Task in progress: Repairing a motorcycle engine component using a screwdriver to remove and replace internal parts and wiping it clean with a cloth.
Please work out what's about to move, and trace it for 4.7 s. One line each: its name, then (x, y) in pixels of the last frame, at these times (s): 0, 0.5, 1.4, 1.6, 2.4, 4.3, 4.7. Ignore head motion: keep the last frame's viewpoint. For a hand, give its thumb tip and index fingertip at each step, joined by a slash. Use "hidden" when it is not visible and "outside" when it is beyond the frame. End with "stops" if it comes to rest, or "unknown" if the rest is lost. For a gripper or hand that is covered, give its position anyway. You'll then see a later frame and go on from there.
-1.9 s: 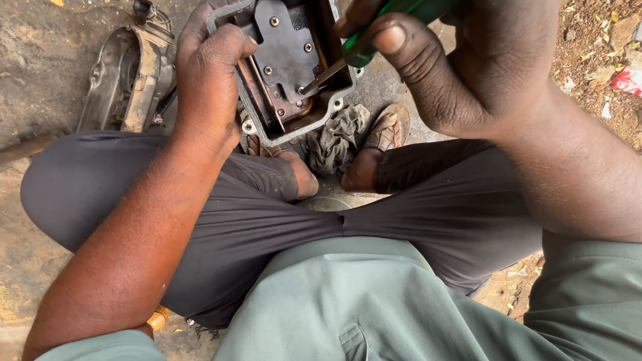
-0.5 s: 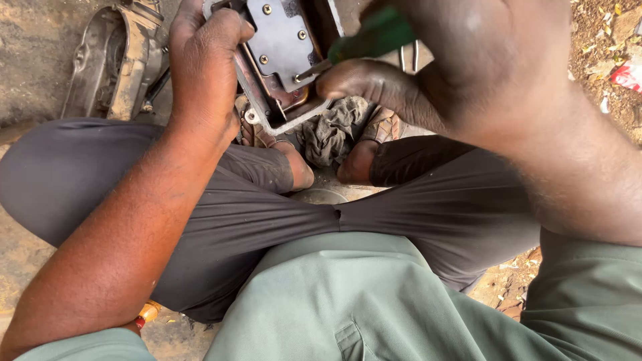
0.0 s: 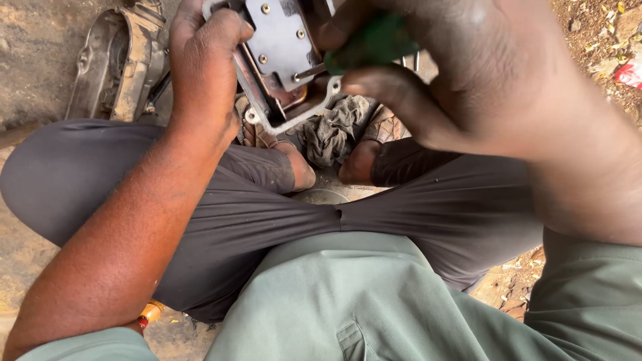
metal engine valve cover: (280, 52) (279, 55) (278, 56) (277, 57) (274, 54) (261, 55) (300, 89)
large green-handled screwdriver: (356, 52) (352, 36) (352, 43) (353, 40) (341, 58) (319, 53) (317, 60)
left hand: (238, 29)/(242, 10) (239, 32)/(243, 6) (238, 37)/(242, 6) (237, 38)/(243, 7) (238, 34)/(241, 4) (201, 7)/(203, 7) (291, 74)/(296, 76)
right hand: (343, 91)/(358, 26) (353, 79)/(369, 31) (355, 82)/(380, 9) (362, 86)/(371, 35) (380, 85)/(361, 38) (347, 80)/(352, 53) unknown

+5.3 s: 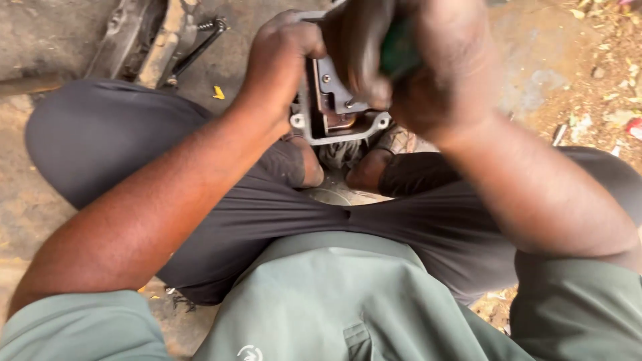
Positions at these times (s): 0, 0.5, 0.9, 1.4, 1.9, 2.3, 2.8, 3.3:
metal engine valve cover: (336, 85) (345, 72) (357, 81) (357, 98) (355, 107) (356, 114) (358, 88) (360, 93)
large green-handled screwdriver: (397, 52) (438, 33) (516, 60) (482, 51) (472, 82) (455, 62) (442, 48) (420, 39)
left hand: (316, 45)/(321, 38) (316, 44)/(316, 44) (330, 47)/(340, 40) (336, 57)/(348, 20) (340, 62)/(357, 48) (350, 76)/(364, 72) (328, 55)/(321, 7) (329, 57)/(345, 47)
right hand: outside/(408, 7) outside/(451, 67) outside/(521, 120) (634, 34)/(518, 117) (550, 146)/(472, 172) (449, 85)/(421, 146) outside/(529, 50) outside/(478, 40)

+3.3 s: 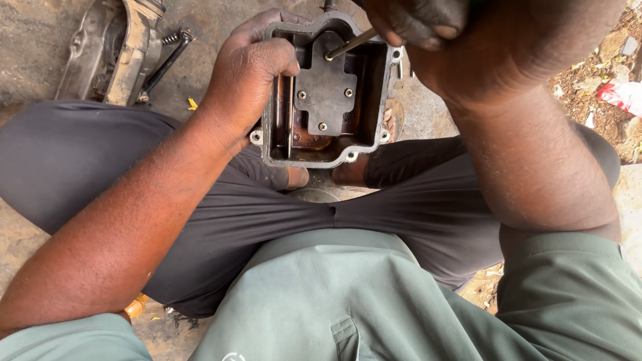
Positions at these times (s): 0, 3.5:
metal engine valve cover: (324, 92) (291, 40)
left hand: (288, 61)/(303, 49) (247, 12)/outside

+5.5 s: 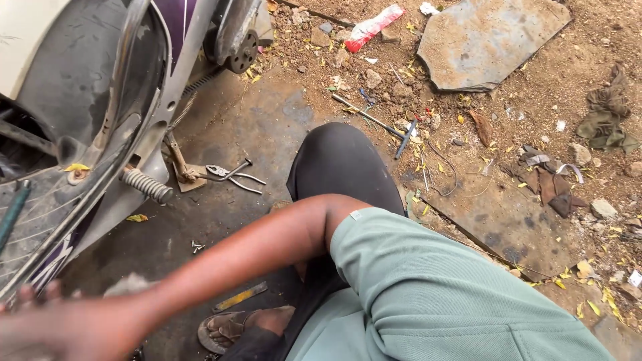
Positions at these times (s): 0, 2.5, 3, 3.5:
light beige wiping cloth: hidden (204, 245) (73, 347) (47, 333)
left hand: (79, 316)/(54, 281) outside/(20, 331) outside outside
right hand: (28, 356)/(13, 317) (240, 253)/(222, 259) (35, 352)/(27, 341) (45, 312)/(21, 306)

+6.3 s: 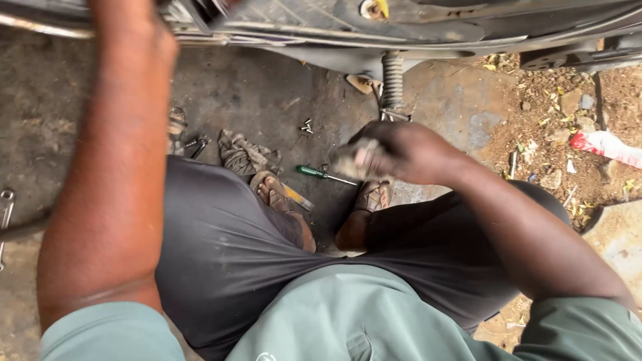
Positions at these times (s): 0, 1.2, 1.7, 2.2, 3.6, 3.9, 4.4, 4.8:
metal engine valve cover: (206, 10) (301, 130) (302, 136) (305, 142) (299, 147) stops
light beige wiping cloth: (361, 160) (378, 143) (378, 152) (377, 152) (368, 162) stops
left hand: outside (255, 107)/(254, 111) (258, 109)/(264, 104) (261, 115)/(271, 108) (261, 118)/(263, 119) stops
right hand: (358, 162)/(353, 145) (352, 157)/(363, 128) (352, 149)/(363, 137) (349, 159)/(363, 146) (345, 172)/(357, 159) (346, 169)/(358, 160) (342, 177)/(354, 159) (348, 169)/(357, 159)

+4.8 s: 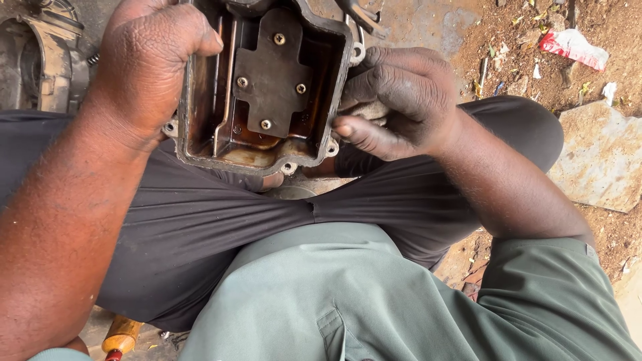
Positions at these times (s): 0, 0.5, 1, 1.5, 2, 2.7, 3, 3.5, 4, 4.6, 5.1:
metal engine valve cover: (268, 85) (267, 85) (260, 74) (260, 84) (258, 79) (256, 83) (259, 85) (263, 92) (261, 94) (265, 90) (266, 96)
light beige wiping cloth: (369, 110) (366, 109) (364, 83) (362, 93) (362, 92) (361, 95) (362, 97) (374, 91) (379, 94) (380, 95) (384, 97)
left hand: (208, 34)/(217, 29) (204, 39)/(206, 38) (195, 30)/(200, 42) (208, 37)/(205, 44) (209, 42)/(206, 53) (211, 41)/(213, 46) (210, 42)/(213, 44) (208, 40)/(217, 37) (212, 46)/(223, 35) (215, 47)/(232, 29) (211, 45)/(235, 26)
right hand: (339, 116)/(351, 100) (340, 106)/(356, 105) (343, 102)/(355, 27) (332, 120)/(343, 51) (333, 105)/(339, 68) (327, 113)/(333, 63) (327, 121)/(334, 62) (345, 95)/(349, 50) (347, 90)/(350, 59) (352, 71)/(348, 52) (354, 89)/(358, 58)

